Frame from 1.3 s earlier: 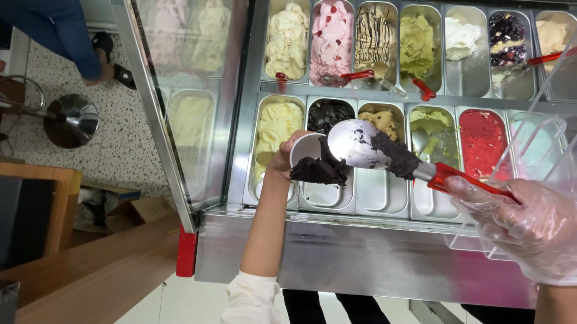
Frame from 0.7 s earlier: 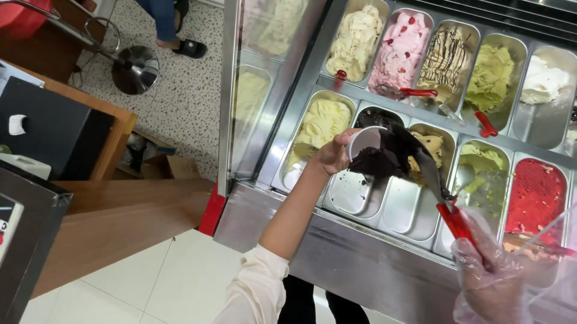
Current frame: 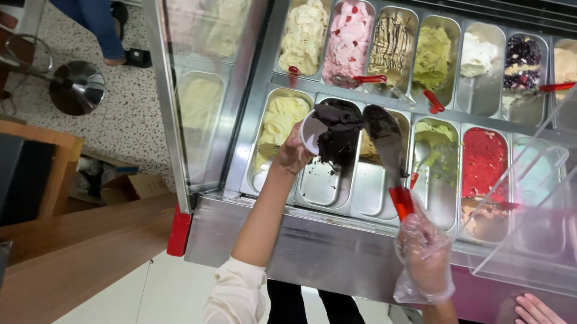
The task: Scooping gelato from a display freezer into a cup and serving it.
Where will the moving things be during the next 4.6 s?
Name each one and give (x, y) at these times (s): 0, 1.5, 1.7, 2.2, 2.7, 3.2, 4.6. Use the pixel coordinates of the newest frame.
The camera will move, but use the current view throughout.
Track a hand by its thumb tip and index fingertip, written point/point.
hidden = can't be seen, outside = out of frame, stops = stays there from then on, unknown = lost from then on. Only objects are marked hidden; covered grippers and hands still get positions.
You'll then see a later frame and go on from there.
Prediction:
white paper cup: (318, 132) (312, 121) (306, 122) (299, 121) (304, 112) (296, 117) (271, 151)
metal gelato spatula with red handle: (395, 176) (371, 183) (375, 192) (366, 191) (376, 188) (346, 194) (339, 154)
left hand: (299, 139)/(323, 117) (300, 142)/(302, 106) (292, 137)/(308, 113) (279, 130)/(310, 112) (284, 124)/(310, 108) (274, 127)/(309, 110) (274, 131)/(286, 123)
right hand: (407, 223)/(412, 198) (383, 233)/(393, 210) (392, 232)/(389, 211) (388, 225)/(370, 222) (391, 226)/(374, 221) (369, 223)/(352, 212) (353, 165)/(348, 153)

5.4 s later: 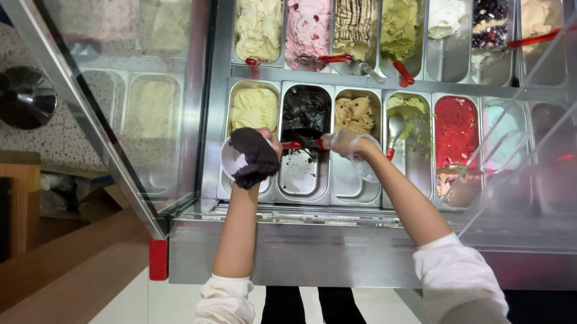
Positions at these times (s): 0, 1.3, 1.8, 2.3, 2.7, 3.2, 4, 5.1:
white paper cup: (242, 158) (282, 137) (288, 141) (274, 135) (275, 135) (288, 130) (270, 131) (279, 132)
metal gelato spatula with red handle: (316, 143) (344, 188) (340, 192) (379, 189) (401, 179) (361, 157) (331, 185) (327, 187)
left hand: (239, 143)/(267, 135) (273, 159)/(263, 119) (284, 163)/(271, 125) (260, 145)/(276, 120) (260, 146)/(279, 116) (277, 144)/(285, 119) (258, 148)/(276, 128) (267, 147)/(279, 126)
right hand: (325, 144)/(324, 139) (364, 240)/(364, 213) (353, 243)/(359, 216) (411, 244)/(405, 215) (419, 228)/(416, 201) (386, 212)/(388, 183) (361, 222)/(344, 231) (328, 242)/(340, 213)

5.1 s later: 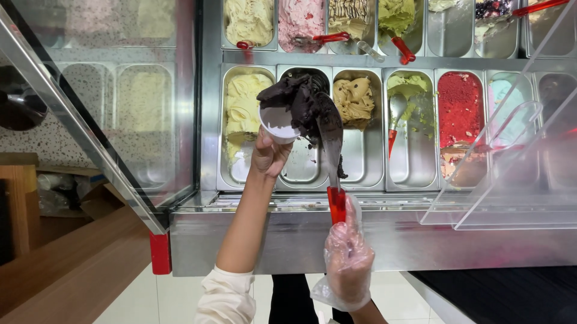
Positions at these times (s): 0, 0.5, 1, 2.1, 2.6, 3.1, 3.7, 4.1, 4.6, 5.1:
white paper cup: (280, 121) (281, 119) (277, 123) (290, 132) (286, 132) (276, 129) (230, 136) (233, 150) (254, 142) (387, 323)
metal gelato spatula with red handle: (334, 176) (329, 176) (353, 166) (344, 183) (339, 178) (342, 180) (336, 140) (307, 115) (327, 144) (370, 208)
left hand: (269, 137)/(280, 114) (267, 134)/(276, 109) (254, 128)/(283, 107) (289, 154)/(281, 111) (284, 150)/(284, 105) (270, 149)/(273, 99) (227, 141)/(255, 117) (242, 137)/(258, 126) (243, 137)/(277, 126) outside/(403, 301)
right hand: (336, 232)/(348, 202) (332, 228)/(342, 201) (378, 223)/(380, 194) (370, 234)/(371, 209) (373, 234)/(373, 206) (371, 233)/(370, 209) (352, 162)/(347, 148) (313, 123)/(314, 123) (312, 117)/(328, 80) outside

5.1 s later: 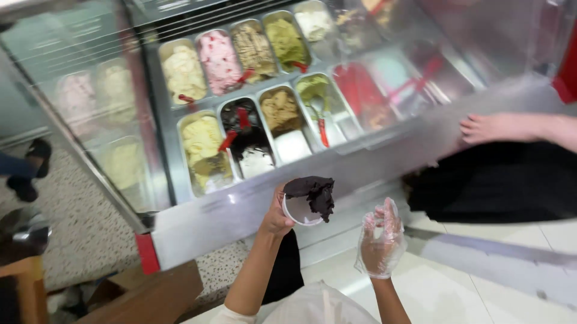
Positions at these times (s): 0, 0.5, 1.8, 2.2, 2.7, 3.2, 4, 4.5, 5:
white paper cup: (305, 204) outside outside outside outside outside outside outside outside
left hand: (293, 224)/(312, 186) outside outside outside outside outside outside outside outside
right hand: (370, 218)/(388, 201) outside outside outside outside outside outside outside outside

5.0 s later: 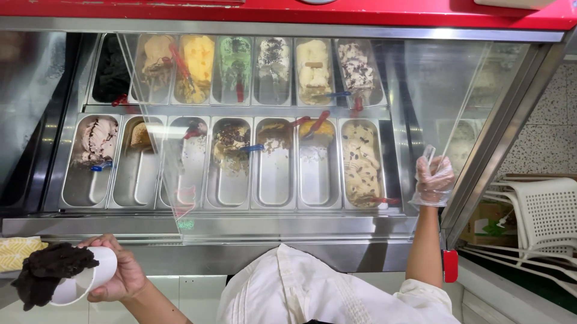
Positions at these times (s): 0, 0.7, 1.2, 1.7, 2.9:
white paper cup: (83, 274) (52, 264) (24, 210) (4, 215) (115, 224)
clear sliding freezer lid: (307, 135) (287, 147) (290, 139) (325, 136) (328, 151)
left hand: (96, 291)/(85, 252) (61, 278)/(55, 238) (15, 200)/(18, 192) outside (126, 240)/(118, 206)
right hand: (418, 156)/(428, 168) (258, 186)/(288, 159) (208, 143)/(226, 144) (244, 148)/(254, 147) (465, 170)/(487, 162)

